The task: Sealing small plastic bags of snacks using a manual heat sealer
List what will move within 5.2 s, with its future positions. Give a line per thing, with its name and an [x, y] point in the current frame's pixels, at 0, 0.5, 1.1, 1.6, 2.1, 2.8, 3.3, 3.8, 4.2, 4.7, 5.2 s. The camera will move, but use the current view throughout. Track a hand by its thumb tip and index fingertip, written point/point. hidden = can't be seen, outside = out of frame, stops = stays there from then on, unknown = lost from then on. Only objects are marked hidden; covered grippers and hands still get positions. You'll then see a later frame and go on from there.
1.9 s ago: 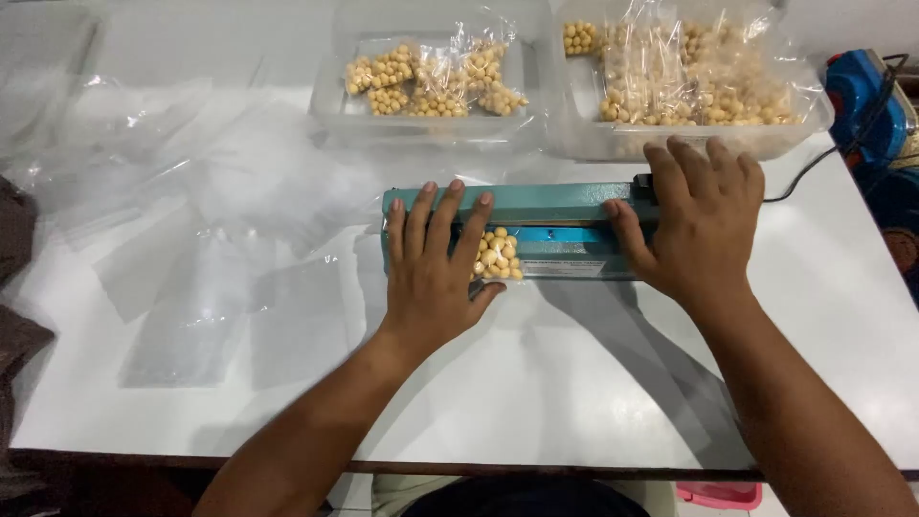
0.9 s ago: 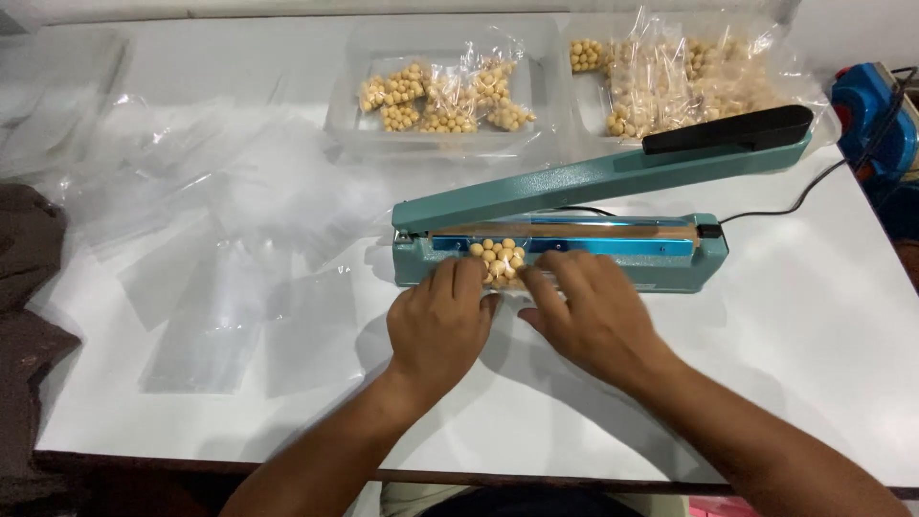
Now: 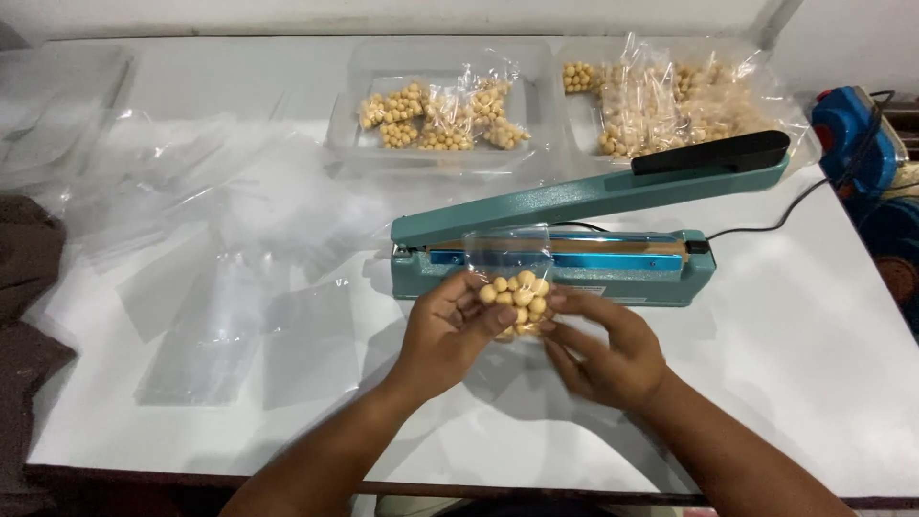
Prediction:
small clear bag of round snacks: [514, 290] [532, 302] [530, 300] [531, 298] [527, 297] [524, 303] [521, 297] [524, 301] [521, 315] [531, 337] [533, 342]
left hand: [512, 309]/[503, 293] [532, 328]/[524, 296] [524, 314]/[518, 305] [524, 314]/[518, 304] [518, 313]/[500, 310] [525, 316]/[515, 310] [518, 305]/[508, 298] [526, 316]/[513, 307] [524, 334]/[514, 283] [511, 322]/[521, 322] [519, 336]/[523, 333]
right hand: [544, 340]/[545, 324] [542, 320]/[547, 303] [534, 320]/[536, 303] [538, 314]/[542, 308] [540, 315]/[543, 298] [541, 312]/[545, 303] [532, 328]/[542, 309] [526, 329]/[534, 309] [554, 310]/[555, 307] [536, 328]/[544, 330] [541, 322]/[550, 329]

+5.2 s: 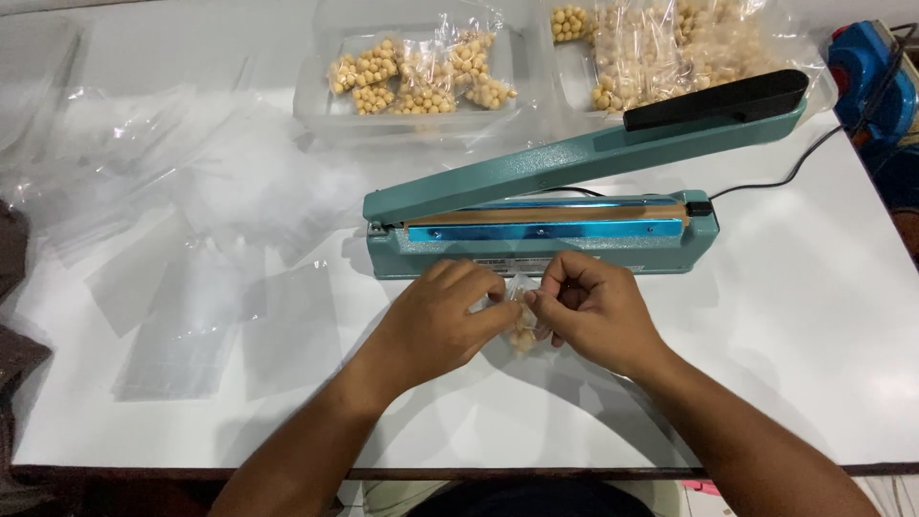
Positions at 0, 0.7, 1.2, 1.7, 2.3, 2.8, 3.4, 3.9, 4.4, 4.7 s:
small clear bag of round snacks: [521, 323] [523, 324] [522, 324] [512, 298] [513, 302] [515, 310] [512, 318] [515, 300] [515, 302] [507, 301]
left hand: [506, 317]/[511, 314] [516, 328]/[510, 322] [508, 316]/[502, 317] [501, 308]/[506, 303] [501, 310]/[505, 306] [501, 325]/[503, 327] [488, 292]/[510, 298] [474, 286]/[496, 284] stops
right hand: [530, 301]/[539, 308] [536, 301]/[538, 316] [537, 306]/[539, 287] [533, 296]/[522, 296] [537, 307]/[529, 307] [537, 315]/[527, 325] [533, 318]/[522, 320] [544, 283]/[530, 287] [548, 285]/[530, 286] [551, 281]/[534, 284]

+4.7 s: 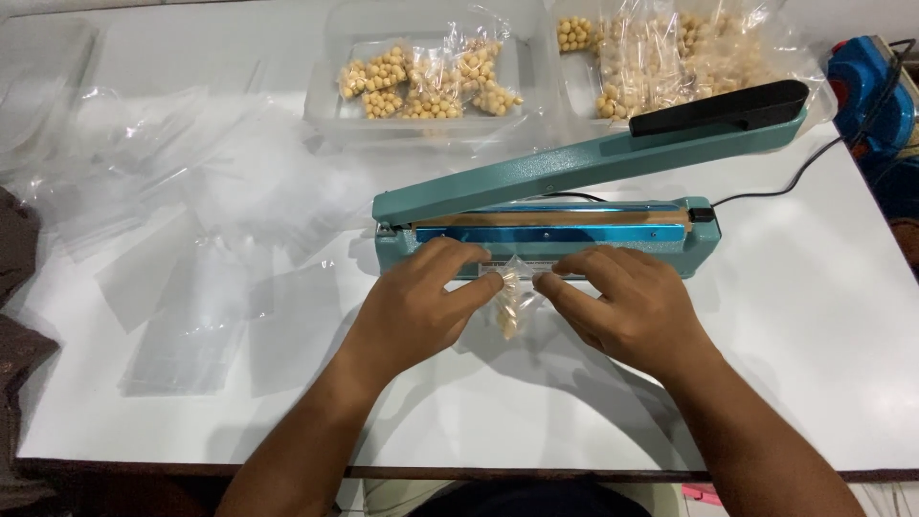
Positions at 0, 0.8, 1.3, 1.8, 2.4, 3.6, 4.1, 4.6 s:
small clear bag of round snacks: [510, 304] [502, 341] [496, 313] [496, 312] [380, 93] stops
small clear bag of round snacks: [574, 33] [574, 33] [574, 33] [574, 33] [574, 33] [564, 23] outside [553, 220]
left hand: [473, 288]/[497, 281] [507, 303]/[512, 308] [511, 292]/[508, 283] [500, 293]/[495, 289] [390, 79]/[380, 91] unknown
right hand: [556, 282]/[539, 285] [570, 297]/[559, 307] [567, 302]/[547, 271] [582, 299]/[564, 234] [678, 294]/[651, 271] [578, 31]/[561, 20] outside [620, 162]/[591, 139]

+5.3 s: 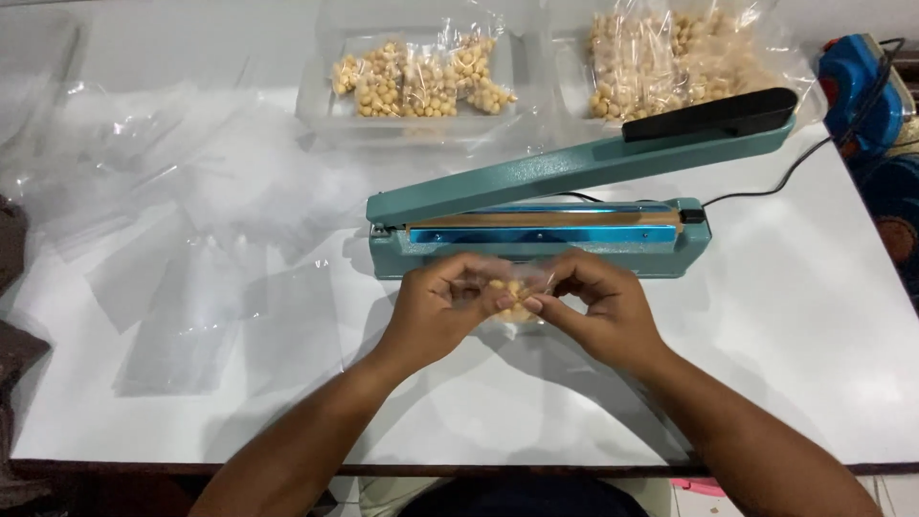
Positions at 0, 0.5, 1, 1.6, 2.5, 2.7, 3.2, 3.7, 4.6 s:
small clear bag of round snacks: [514, 296] [519, 291] [519, 290] [515, 279] [521, 278] [519, 281] stops
left hand: [515, 294]/[510, 272] [505, 289]/[500, 275] [503, 288]/[499, 276] [487, 263]/[494, 256] [495, 270]/[500, 259] [489, 271]/[499, 262] [482, 264]/[483, 256] [490, 276]/[494, 261] [489, 277]/[482, 244]
right hand: [527, 301]/[536, 291] [542, 292]/[545, 280] [544, 292]/[545, 280] [561, 269]/[560, 261] [553, 273]/[549, 263] [556, 276]/[550, 266] [559, 266]/[549, 255] [554, 277]/[553, 254] [552, 274]/[555, 234]

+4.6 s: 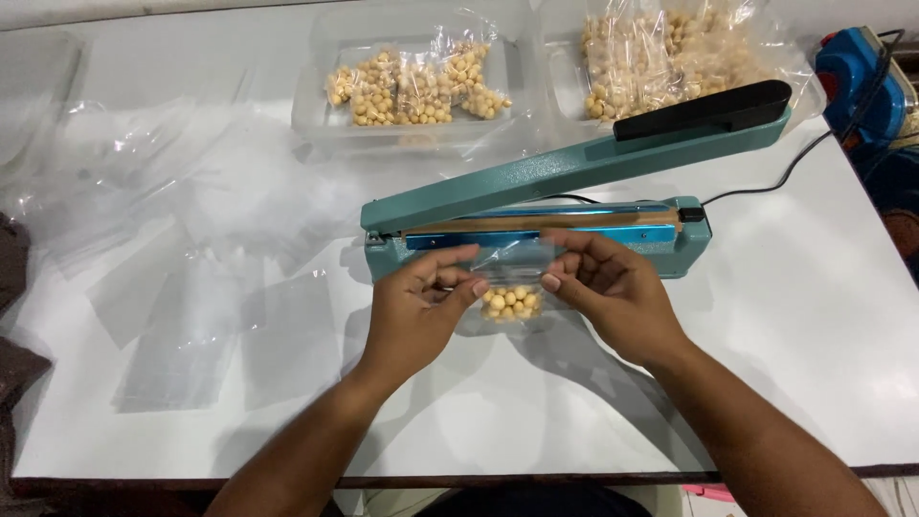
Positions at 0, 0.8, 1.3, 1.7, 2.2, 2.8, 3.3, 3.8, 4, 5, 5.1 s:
small clear bag of round snacks: [511, 293] [510, 288] [511, 281] [508, 284] [515, 271] [511, 256] [508, 270] [509, 275] [507, 275] [529, 281] [537, 286]
left hand: [482, 284]/[475, 251] [484, 277]/[488, 270] [480, 267]/[485, 266] [470, 253]/[471, 263] [473, 231]/[477, 238] [485, 255]/[484, 234] [471, 247]/[477, 247] [467, 242]/[472, 250] [462, 241]/[468, 252] [551, 321]/[533, 295] [561, 331]/[538, 309]
right hand: [547, 279]/[548, 239] [544, 279]/[538, 273] [542, 270]/[538, 267] [552, 255]/[549, 257] [566, 226]/[559, 230] [550, 245]/[547, 217] [556, 252]/[549, 252] [554, 251]/[550, 254] [555, 249]/[549, 253] [580, 223]/[576, 237] [595, 216]/[593, 229]

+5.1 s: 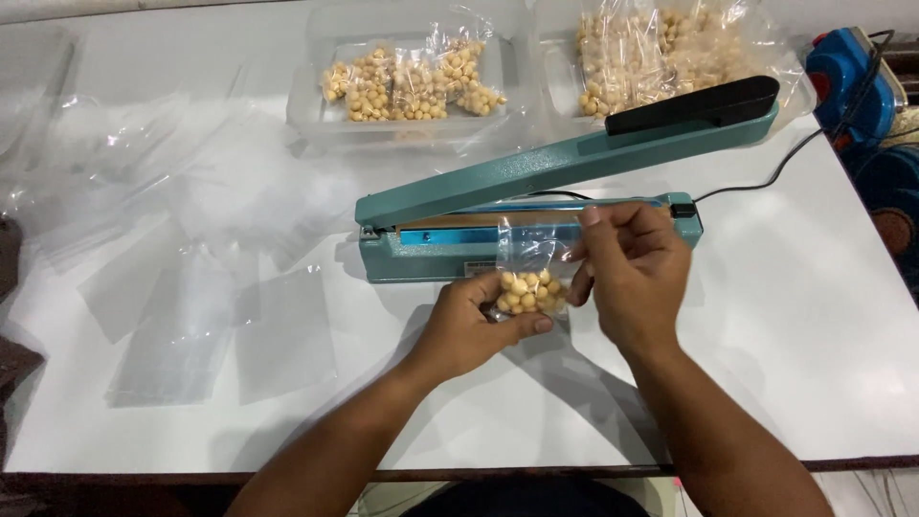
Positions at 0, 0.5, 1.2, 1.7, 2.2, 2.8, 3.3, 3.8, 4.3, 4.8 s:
small clear bag of round snacks: [531, 280] [509, 260] [492, 244] [485, 245] [480, 244] [463, 246] [457, 249] stops
teal heat sealer with black-handled lever: [546, 188] [546, 188] [546, 188] [543, 192] [542, 192] [536, 202] [527, 207] [524, 212] [521, 213] [518, 218]
left hand: [555, 325]/[533, 304] [531, 285]/[514, 288] [507, 258]/[501, 273] [499, 258]/[494, 271] [492, 252]/[487, 273] [475, 256]/[468, 273] [467, 256]/[465, 273] stops
right hand: [588, 211]/[587, 224] [643, 192]/[634, 200] [655, 152]/[673, 132] [609, 143]/[643, 62] [604, 115]/[646, 97] [586, 152]/[629, 99] [585, 165]/[632, 112] [588, 174]/[633, 134] [589, 174]/[631, 132] [593, 185]/[628, 157]

